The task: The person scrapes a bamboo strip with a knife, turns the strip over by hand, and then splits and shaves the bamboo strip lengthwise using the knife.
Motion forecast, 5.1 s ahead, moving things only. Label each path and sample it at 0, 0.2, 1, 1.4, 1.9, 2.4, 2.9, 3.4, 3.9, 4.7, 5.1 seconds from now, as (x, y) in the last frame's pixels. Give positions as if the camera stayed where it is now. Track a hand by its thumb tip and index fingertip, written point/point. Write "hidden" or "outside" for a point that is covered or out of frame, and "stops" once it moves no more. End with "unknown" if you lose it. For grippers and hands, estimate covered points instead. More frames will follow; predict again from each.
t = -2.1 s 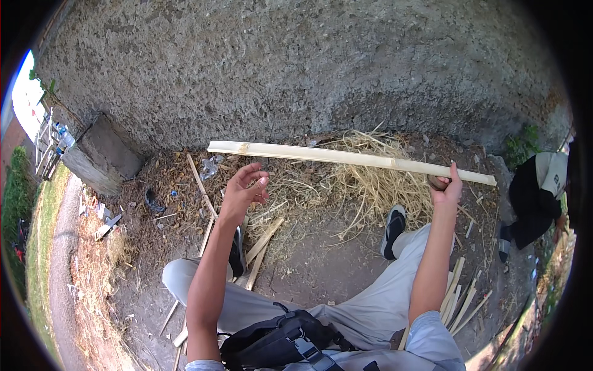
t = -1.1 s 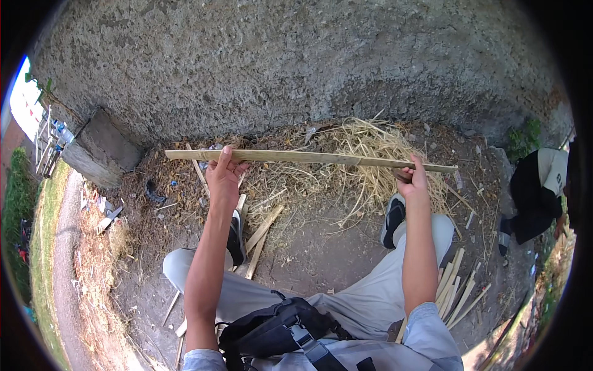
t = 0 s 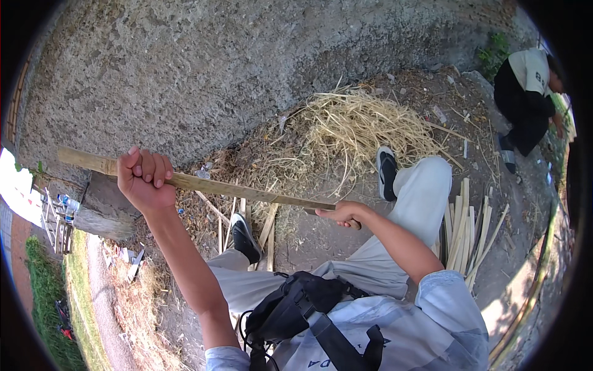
long flat bamboo strip: (218, 187) (216, 178) (264, 142) (270, 144) (272, 146) (272, 127) (271, 130) (264, 132) (265, 128) (261, 136) (248, 146)
knife with wooden handle: (329, 214) (327, 207) (314, 155) (289, 126) (275, 107) (273, 96) (273, 97) (267, 102) (269, 104) (271, 115) (271, 148)
left hand: (129, 146)/(134, 172) (164, 136)/(165, 164) (198, 81)/(201, 67) (215, 42)/(236, 58) (214, 45)/(239, 57) (217, 38)/(244, 49) (216, 43)/(243, 54) (208, 50)/(236, 58) (209, 46)/(237, 57) (204, 48)/(228, 55) (179, 65)/(204, 72)
right hand: (316, 211)/(335, 223) (347, 229)/(362, 221) (325, 168)/(318, 178) (298, 130)/(290, 145) (284, 124)/(279, 144) (285, 119)/(293, 141) (283, 126)/(282, 146) (279, 125)/(286, 147) (280, 135)/(285, 154) (282, 143)/(284, 161) (284, 169)/(287, 182)

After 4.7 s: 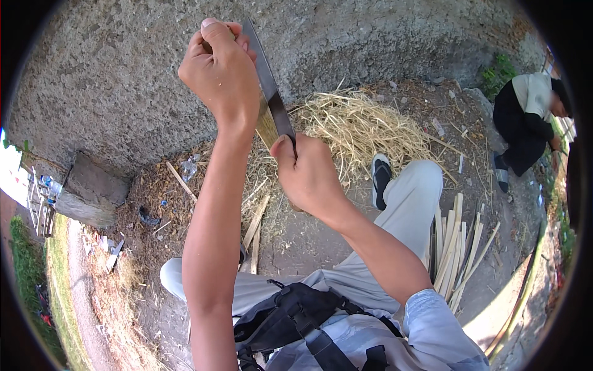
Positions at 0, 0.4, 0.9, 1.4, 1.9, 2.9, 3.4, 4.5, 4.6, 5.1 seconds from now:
long flat bamboo strip: (266, 128) (249, 138) (245, 141) (251, 132) (246, 140) (208, 185) (213, 180) (207, 196) (203, 197) (196, 209)
knife with wooden handle: (276, 107) (270, 144) (276, 154) (275, 144) (271, 161) (255, 211) (299, 218) (326, 233) (319, 231) (311, 225)
left hand: (215, 20)/(240, 32) (183, 37)/(209, 49) (175, 44)/(195, 49) (184, 34)/(204, 42) (165, 47)/(182, 52) (96, 134)/(106, 140) (96, 124)/(107, 128) (93, 157)/(101, 162) (91, 160)/(99, 166) (87, 197)/(94, 194)
right hand: (285, 140)/(285, 160) (282, 168)/(284, 184) (288, 190)/(291, 203) (283, 181)/(285, 193) (282, 196)/(282, 207) (271, 217)/(276, 225) (300, 228)/(302, 230) (330, 245)/(330, 246) (328, 245)/(328, 246) (317, 237)/(323, 238)

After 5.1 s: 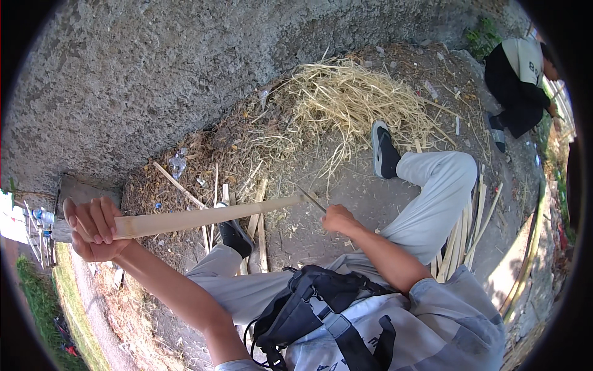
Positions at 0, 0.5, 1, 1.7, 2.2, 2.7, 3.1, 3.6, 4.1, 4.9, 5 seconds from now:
long flat bamboo strip: (195, 218) (201, 198) (200, 176) hidden hidden hidden (181, 235) (234, 180) (256, 153) (253, 152) (250, 160)
knife with wooden handle: (317, 203) (345, 110) (359, 92) (354, 167) (348, 118) (358, 150) (348, 171) (350, 173) (336, 165) (265, 146) (268, 158)
left hand: (69, 238)/(76, 231) (65, 169)/(81, 173) (38, 298)/(53, 291) unknown
right hand: (325, 216)/(331, 215) (354, 129)/(360, 137) (352, 103)/(356, 113) (367, 165)/(369, 160) (362, 117)/(363, 113) (370, 150)/(376, 142) (360, 181)/(366, 176) (354, 181)/(359, 174) (347, 170)/(348, 181) (286, 172)/(285, 191) (287, 172)/(288, 191)

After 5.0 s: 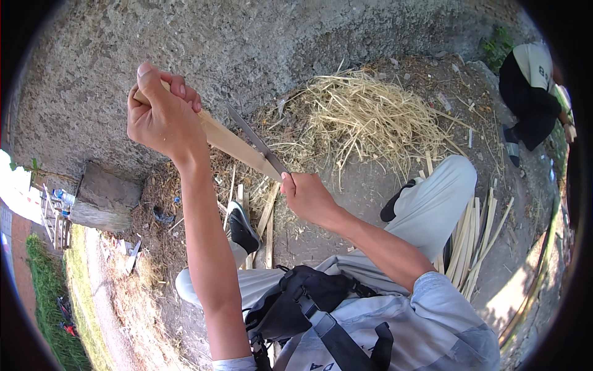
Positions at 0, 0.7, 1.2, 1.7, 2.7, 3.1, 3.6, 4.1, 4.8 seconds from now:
long flat bamboo strip: (236, 147) (235, 140) (233, 134) (236, 141) (232, 164) (234, 164) (234, 162) (222, 168) (225, 165)
knife with wooden handle: (269, 155) (264, 140) (288, 165) (302, 183) (273, 179) (273, 173) (278, 170) (280, 178) (289, 190)
left hand: (146, 61)/(171, 78) (147, 59)/(172, 81) (149, 52)/(170, 72) (134, 69)/(156, 85) (99, 123)/(123, 132) (99, 133)/(128, 140) (108, 128)/(136, 136) (105, 143)/(131, 147) (114, 124)/(138, 134)
right hand: (283, 168)/(285, 186) (283, 173)/(282, 187) (298, 186)/(299, 197) (306, 198)/(308, 205) (294, 202)/(297, 209) (284, 196)/(289, 203) (291, 197)/(293, 204) (287, 203)/(293, 211) (296, 206)/(298, 194)

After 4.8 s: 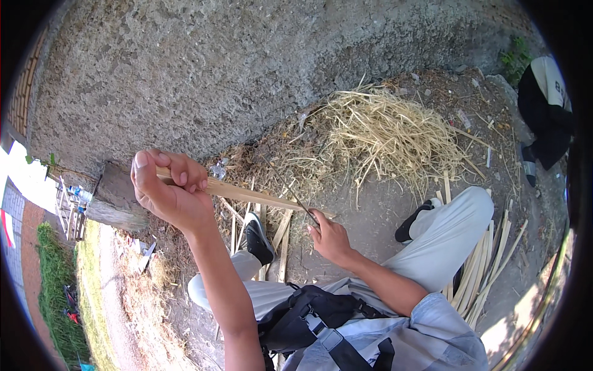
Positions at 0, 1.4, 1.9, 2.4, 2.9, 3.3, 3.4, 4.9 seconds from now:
long flat bamboo strip: (243, 195) (266, 203) (247, 203) (257, 199) (252, 200) (254, 191) (254, 191) (252, 183)
knife with wooden handle: (305, 209) (295, 192) (263, 194) (284, 192) (277, 196) (291, 197) (301, 203) (358, 168)
left hand: (135, 150)/(159, 159) (120, 192)/(157, 191) (118, 171)/(143, 178) (119, 169)/(152, 173) (110, 173)/(139, 177) (120, 148)/(143, 155) (119, 147)/(142, 154) (184, 74)/(202, 90)
right hand: (311, 225)/(313, 213) (309, 218)/(313, 232) (291, 221)/(299, 234) (300, 218)/(305, 229) (300, 221)/(305, 230) (311, 221)/(314, 230) (316, 223)/(318, 231) (370, 196)/(376, 197)

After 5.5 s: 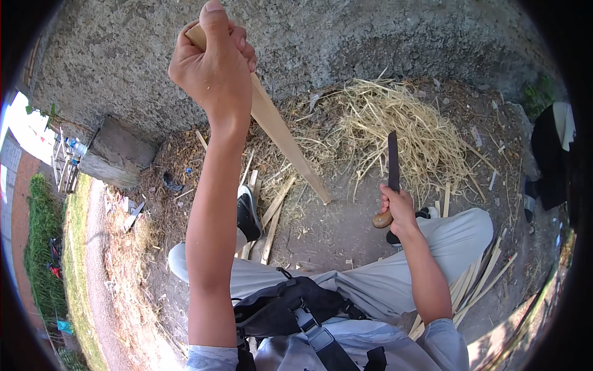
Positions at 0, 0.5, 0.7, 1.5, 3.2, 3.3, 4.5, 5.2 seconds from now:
long flat bamboo strip: (271, 122) (280, 113) (282, 114) (272, 121) (274, 125) (273, 124) (258, 121) (264, 123)
left hand: outside/(232, 26) outside/(239, 18) outside/(242, 16) (205, 4)/(217, 27) (194, 10)/(206, 31) (193, 11)/(206, 32) (176, 29)/(208, 29) (179, 26)/(203, 46)

